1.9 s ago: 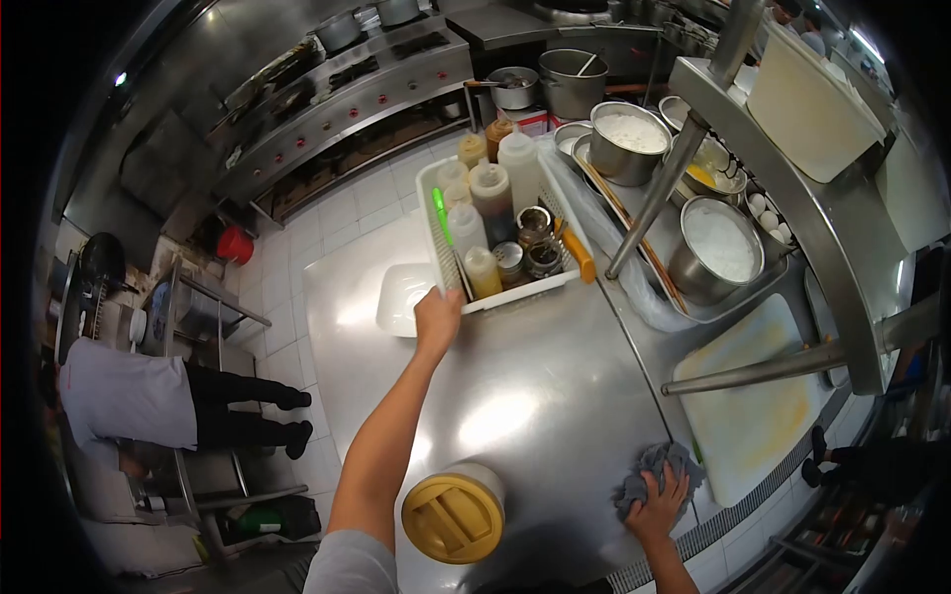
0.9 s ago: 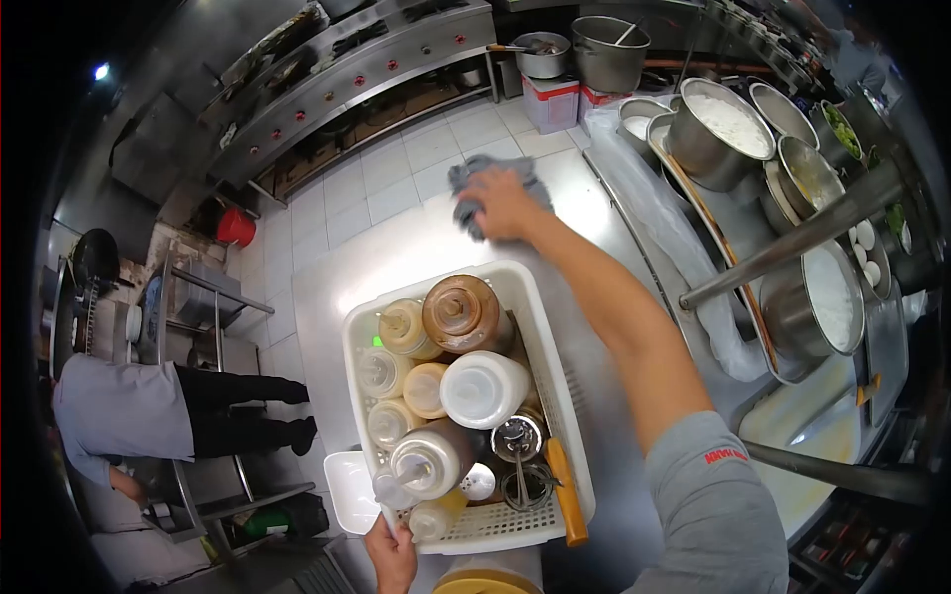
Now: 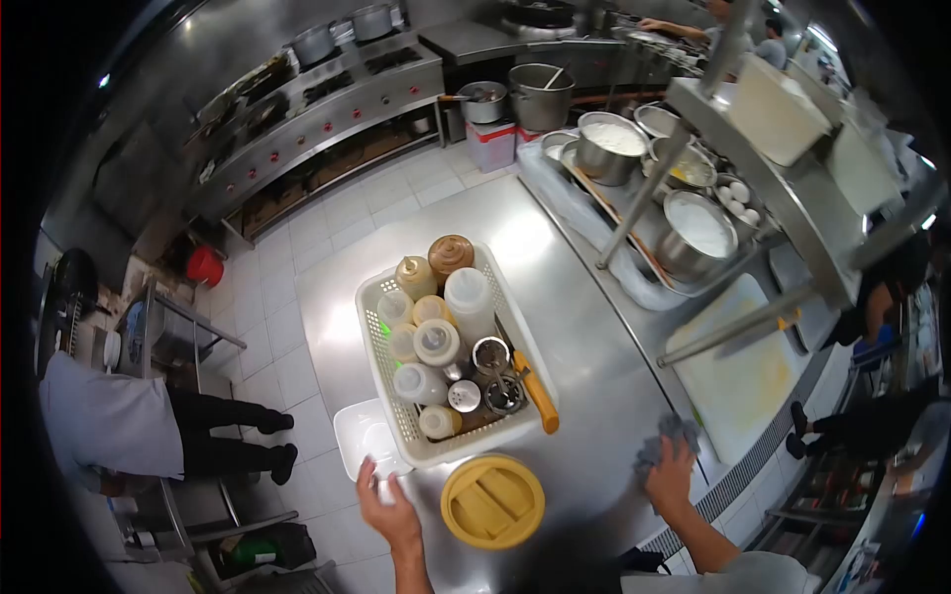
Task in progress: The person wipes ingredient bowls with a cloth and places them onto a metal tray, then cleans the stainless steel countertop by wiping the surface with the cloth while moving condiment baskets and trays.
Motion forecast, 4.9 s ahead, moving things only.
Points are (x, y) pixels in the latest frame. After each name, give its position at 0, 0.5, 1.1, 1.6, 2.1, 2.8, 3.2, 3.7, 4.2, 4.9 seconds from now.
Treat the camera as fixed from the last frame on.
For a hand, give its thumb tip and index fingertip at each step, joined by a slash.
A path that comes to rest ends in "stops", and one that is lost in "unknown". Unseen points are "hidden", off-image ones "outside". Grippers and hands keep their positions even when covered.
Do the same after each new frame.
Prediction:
gray cleaning cloth: (667, 450) (688, 491) (694, 491) (642, 384) (494, 180) (587, 264) (696, 429) (769, 547) (633, 473) (452, 210)
stainless steel work table: (490, 379) (502, 402) (493, 405) (483, 403) (496, 396) stops
left hand: (389, 480)/(373, 468) (406, 542)/(417, 544) (404, 542)/(415, 545) (400, 541)/(399, 547) (397, 557)/(402, 572) (393, 541)/(403, 560) (394, 543)/(403, 557) (397, 544)/(397, 552) (391, 544)/(398, 550) (386, 552)/(397, 564)
right hand: (652, 467)/(664, 434) (694, 479)/(712, 471) (691, 491)/(714, 474) (642, 395)/(656, 366) (496, 178)/(499, 162) (594, 287)/(587, 271) (694, 465)/(693, 453) (774, 535)/(781, 529) (625, 507)/(635, 475) (435, 217)/(434, 203)

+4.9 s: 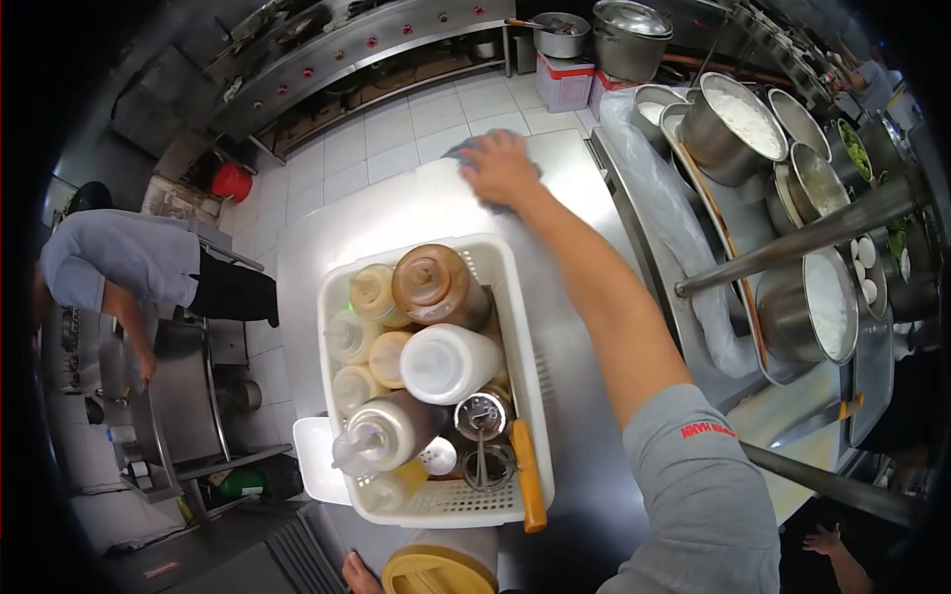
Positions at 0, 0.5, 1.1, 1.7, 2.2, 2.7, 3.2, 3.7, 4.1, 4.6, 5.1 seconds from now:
gray cleaning cloth: (490, 163) (623, 243) (656, 481) (568, 389) (653, 553) outside (615, 573) hidden hidden hidden outside
stainless steel work table: (468, 371) (468, 371) (468, 371) (468, 371) (468, 371) (468, 371) (510, 396) (497, 394) (501, 391) (514, 406) (490, 387)
left hand: (348, 552)/(359, 563) (350, 550)/(362, 551) (349, 556)/(358, 553) (347, 555)/(359, 550) (349, 554)/(352, 543) (342, 547)/(350, 529) (335, 510)/(335, 494) (333, 512)/(338, 500) (331, 511)/(335, 497) (335, 520)/(334, 509) (331, 524)/(322, 508)
right hand: (464, 171)/(466, 149) (609, 296)/(614, 265) (629, 506)/(653, 468) (564, 450)/(550, 407) (621, 577)/(650, 559) outside (642, 545)/(626, 539) (655, 524)/(637, 514) (654, 516)/(636, 507) (651, 521)/(632, 515) outside

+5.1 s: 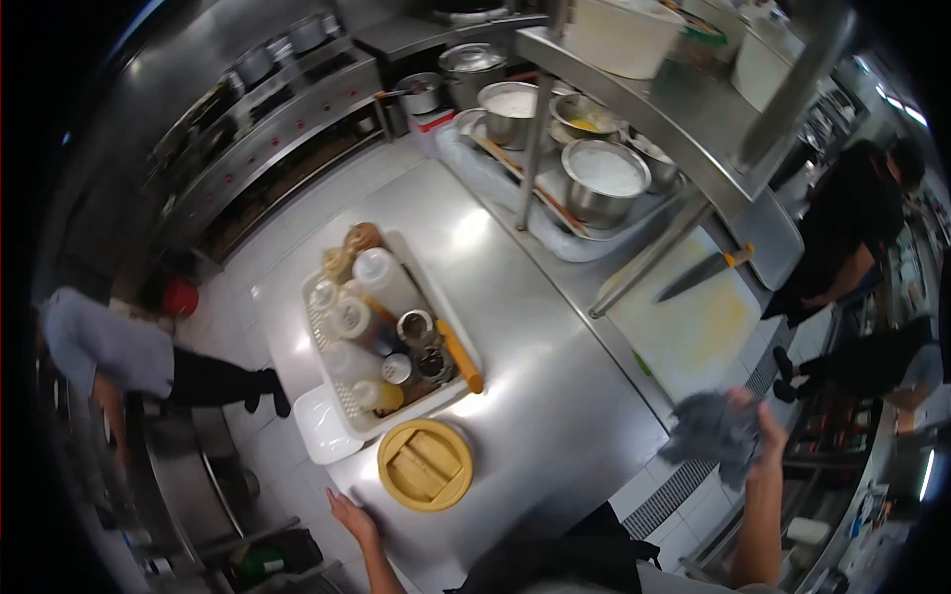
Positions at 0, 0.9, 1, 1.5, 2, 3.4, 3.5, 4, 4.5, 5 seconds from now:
gray cleaning cloth: (713, 434) (539, 329) (492, 268) (536, 352) (400, 206) (588, 397) (589, 397) (581, 367) (577, 357) (432, 334)
white basket of condiment bottles: (386, 334) (383, 333) (385, 332) (392, 333) (421, 341) (402, 184) stops
left hand: (339, 494)/(330, 490) (358, 421)/(331, 399) (358, 421)/(331, 400) (369, 426)/(343, 404) (381, 438)/(353, 410) (339, 499)/(330, 493) (326, 486)/(324, 485) (373, 413)/(374, 414) (374, 308)/(368, 301) (330, 447)/(328, 450)
right hand: (768, 404)/(735, 392) (533, 361)/(530, 316) (483, 296)/(482, 257) (558, 385)/(528, 368) (383, 219)/(383, 194) (594, 438)/(594, 403) (593, 442)/(593, 407) (577, 403)/(578, 369) (574, 398)/(573, 360) (412, 363)/(409, 325)

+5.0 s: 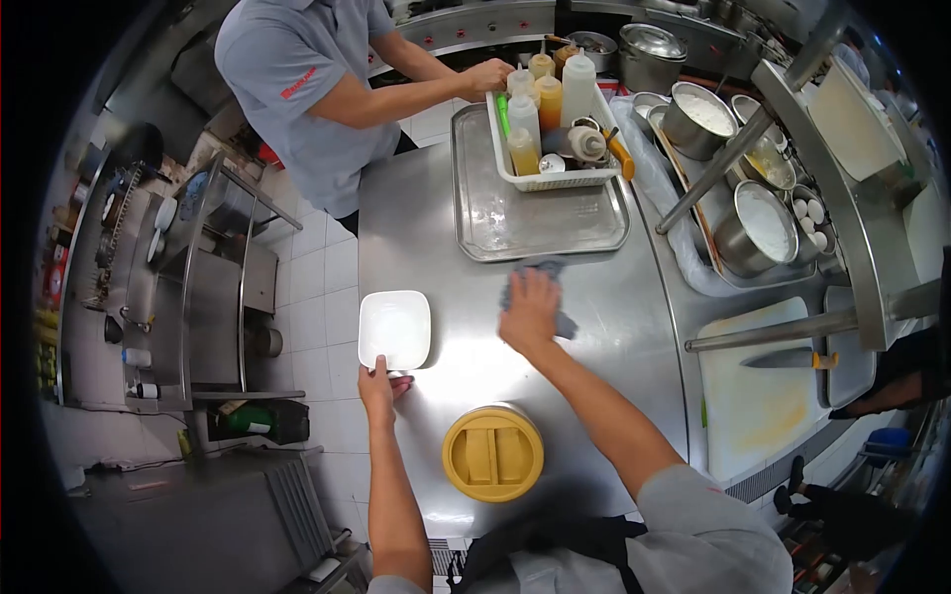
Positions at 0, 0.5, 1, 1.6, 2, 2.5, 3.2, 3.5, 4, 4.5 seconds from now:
gray cleaning cloth: (538, 294) (587, 343) (460, 174) (466, 397) (426, 287) (619, 379) (661, 325) (434, 350) (662, 382) (481, 479)
white square dish: (394, 330) (337, 402) (347, 489) (337, 429) (362, 291) (413, 249) stops
plastic container with yellow lid: (492, 453) (492, 453) (492, 453) (492, 453) (492, 453) (492, 453) (478, 492) (302, 503) (360, 441) (435, 393)
left hand: (383, 358)/(378, 358) (333, 433)/(326, 420) (354, 518)/(345, 508) (334, 462)/(327, 451) (354, 326)/(353, 313) (443, 383)/(434, 362) (446, 499)/(430, 484) (290, 522)/(279, 506) (335, 464)/(334, 441) (412, 414)/(406, 402)
right hand: (504, 312)/(519, 274) (593, 379)/(587, 349) (431, 197)/(437, 170) (475, 402)/(445, 405) (431, 309)/(412, 294) (634, 421)/(627, 395) (626, 376)/(642, 347) (411, 402)/(404, 381) (642, 428)/(660, 410) (496, 535)/(484, 523)

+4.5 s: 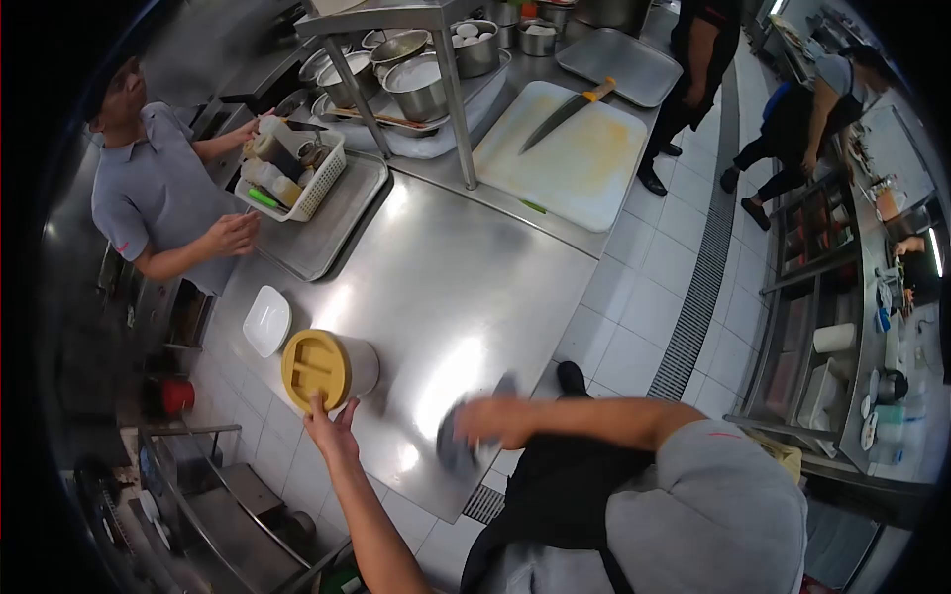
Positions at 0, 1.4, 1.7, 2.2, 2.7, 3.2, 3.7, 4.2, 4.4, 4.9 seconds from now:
gray cleaning cloth: (470, 428) (439, 559) (472, 568) (650, 363) (698, 291) (570, 137) stops
plastic container with yellow lid: (325, 370) (325, 345) stops
rectangular metal tray: (620, 65) (620, 65) (620, 65) (620, 65) (620, 65) (620, 65) (620, 65) (633, 72) (625, 83) (641, 84)
left hand: (314, 390)/(317, 395) (483, 588)/(474, 584) (501, 578)/(493, 575) (792, 507)/(806, 513) (896, 210)/(893, 174) (660, 174)/(662, 166) (647, 134)/(638, 128) (640, 100)/(624, 106) (639, 108)/(624, 108) (666, 108)/(641, 107)
right hand: (486, 437)/(465, 436) (428, 577)/(433, 580) (482, 588)/(452, 581) (677, 386)/(669, 351) (719, 285)/(708, 257) (624, 92)/(607, 79) outside (690, 77)/(697, 82) (680, 78)/(676, 84) (720, 90)/(708, 91)

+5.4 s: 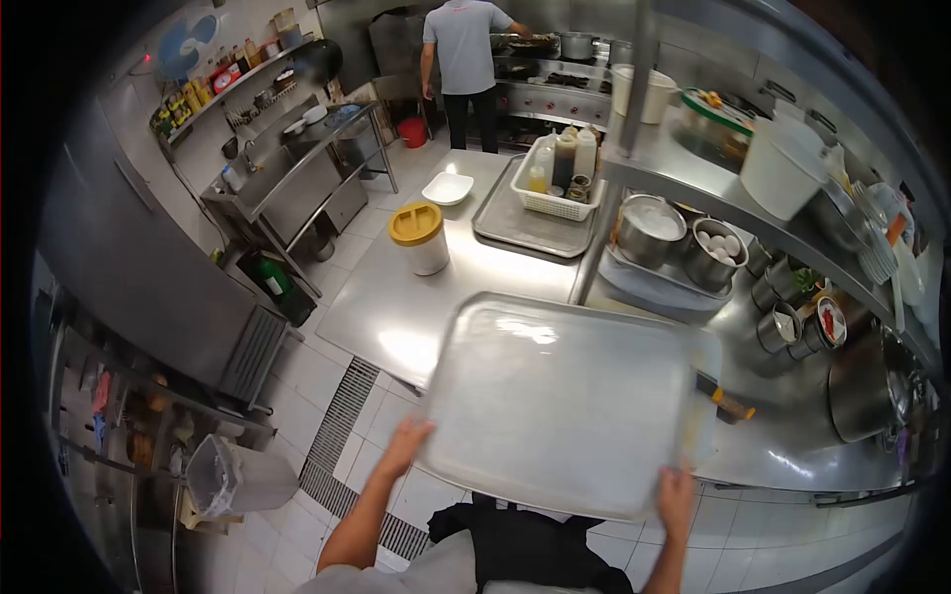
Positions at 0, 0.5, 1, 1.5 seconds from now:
rectangular metal tray: (559, 404) (418, 339) (441, 317) (459, 318)
left hand: (431, 425)/(430, 413) (340, 355)/(329, 342) (363, 334)/(344, 319) (440, 403)/(459, 384)
right hand: (665, 473)/(678, 458) (489, 394)/(505, 385) (543, 459)/(547, 447) (704, 466)/(718, 458)

